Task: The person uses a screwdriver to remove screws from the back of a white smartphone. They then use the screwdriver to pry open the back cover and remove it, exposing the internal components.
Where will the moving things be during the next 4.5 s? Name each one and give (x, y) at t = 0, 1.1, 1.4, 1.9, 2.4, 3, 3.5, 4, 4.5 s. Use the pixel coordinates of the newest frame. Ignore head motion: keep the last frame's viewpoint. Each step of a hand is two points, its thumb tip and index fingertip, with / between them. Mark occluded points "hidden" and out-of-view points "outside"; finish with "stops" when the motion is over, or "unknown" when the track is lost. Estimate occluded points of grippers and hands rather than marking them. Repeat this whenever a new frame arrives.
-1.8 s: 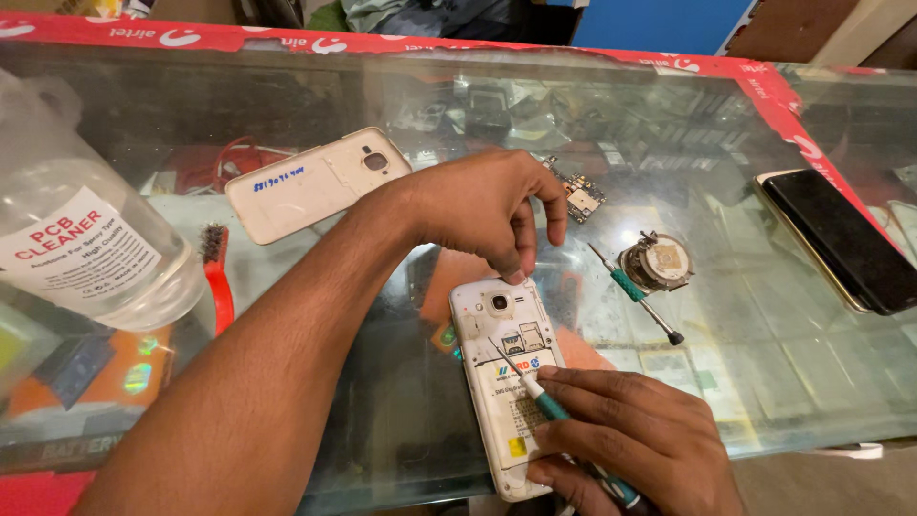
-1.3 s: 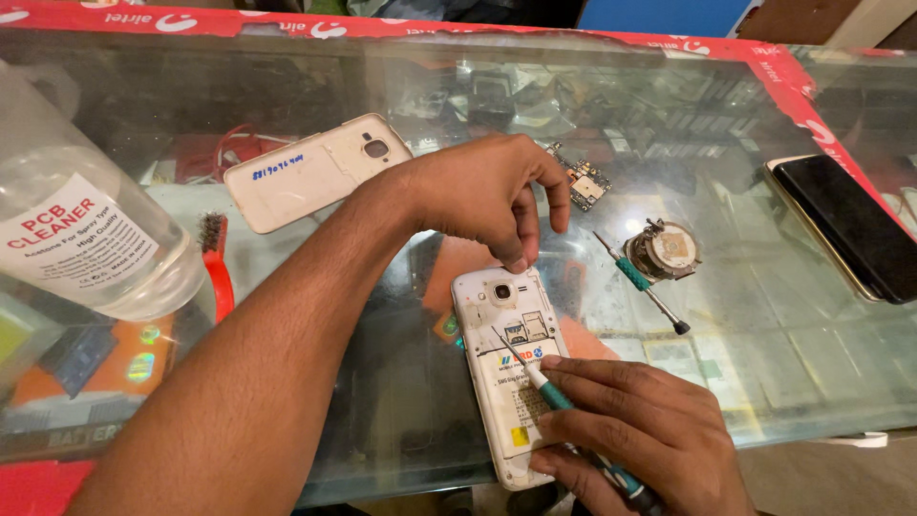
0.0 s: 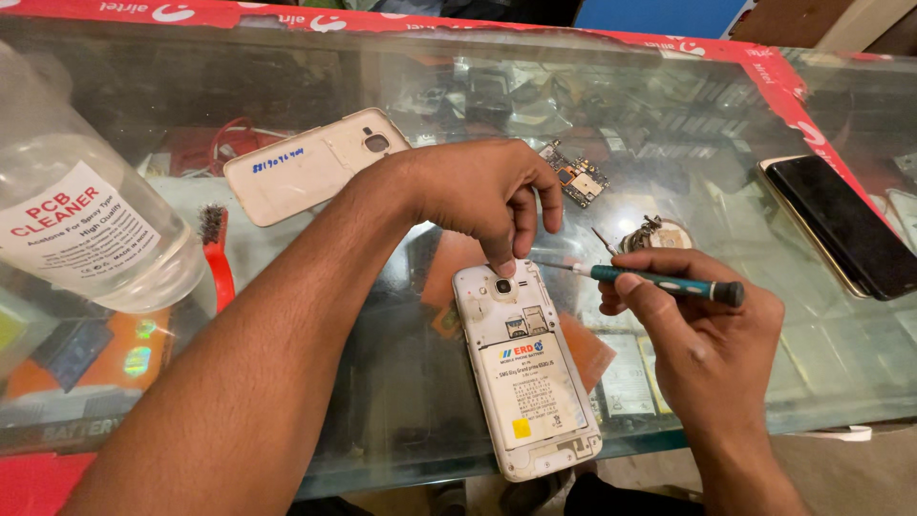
left hand: (497, 278)/(545, 234) (496, 277)/(539, 241) (498, 274)/(532, 255) (500, 274)/(531, 259) stops

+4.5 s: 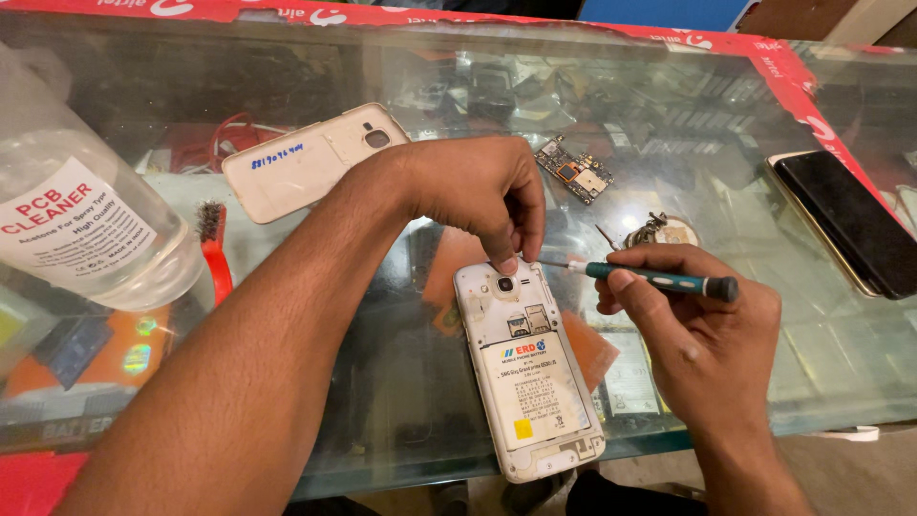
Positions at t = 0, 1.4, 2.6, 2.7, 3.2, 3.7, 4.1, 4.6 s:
right hand: (625, 274)/(618, 259) (635, 272)/(629, 255) (620, 281)/(616, 262) (620, 281)/(616, 262) (625, 278)/(620, 261) (625, 277)/(620, 261) (624, 276)/(621, 261) (613, 292)/(615, 267)

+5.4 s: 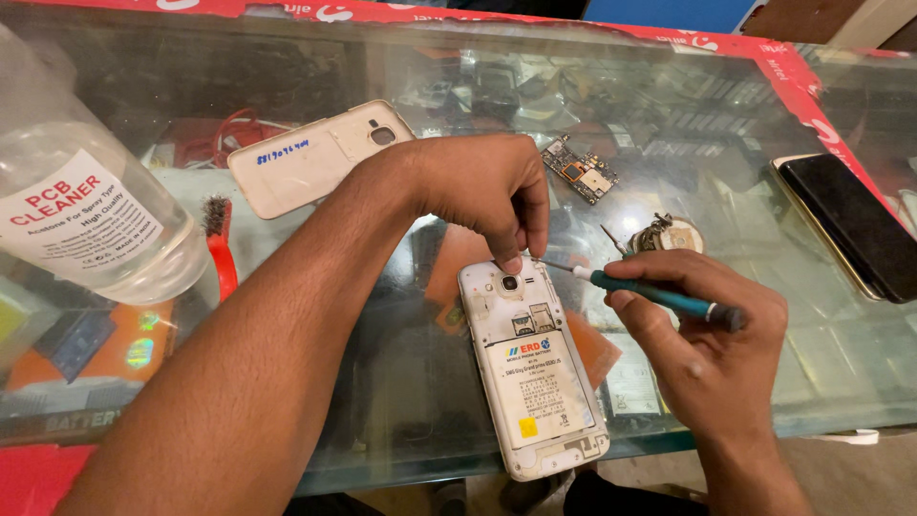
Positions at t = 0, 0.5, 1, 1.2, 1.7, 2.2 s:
teal precision screwdriver with white collar and black cap: (639, 290) (703, 186) (625, 176) (619, 180) (610, 186) (607, 188)
left hand: (506, 271)/(533, 252) (505, 274)/(544, 231) stops
right hand: (620, 294)/(623, 270) (688, 202)/(680, 184) (620, 187)/(610, 176) (613, 191)/(606, 181) (605, 195)/(596, 190) (603, 198)/(591, 190)

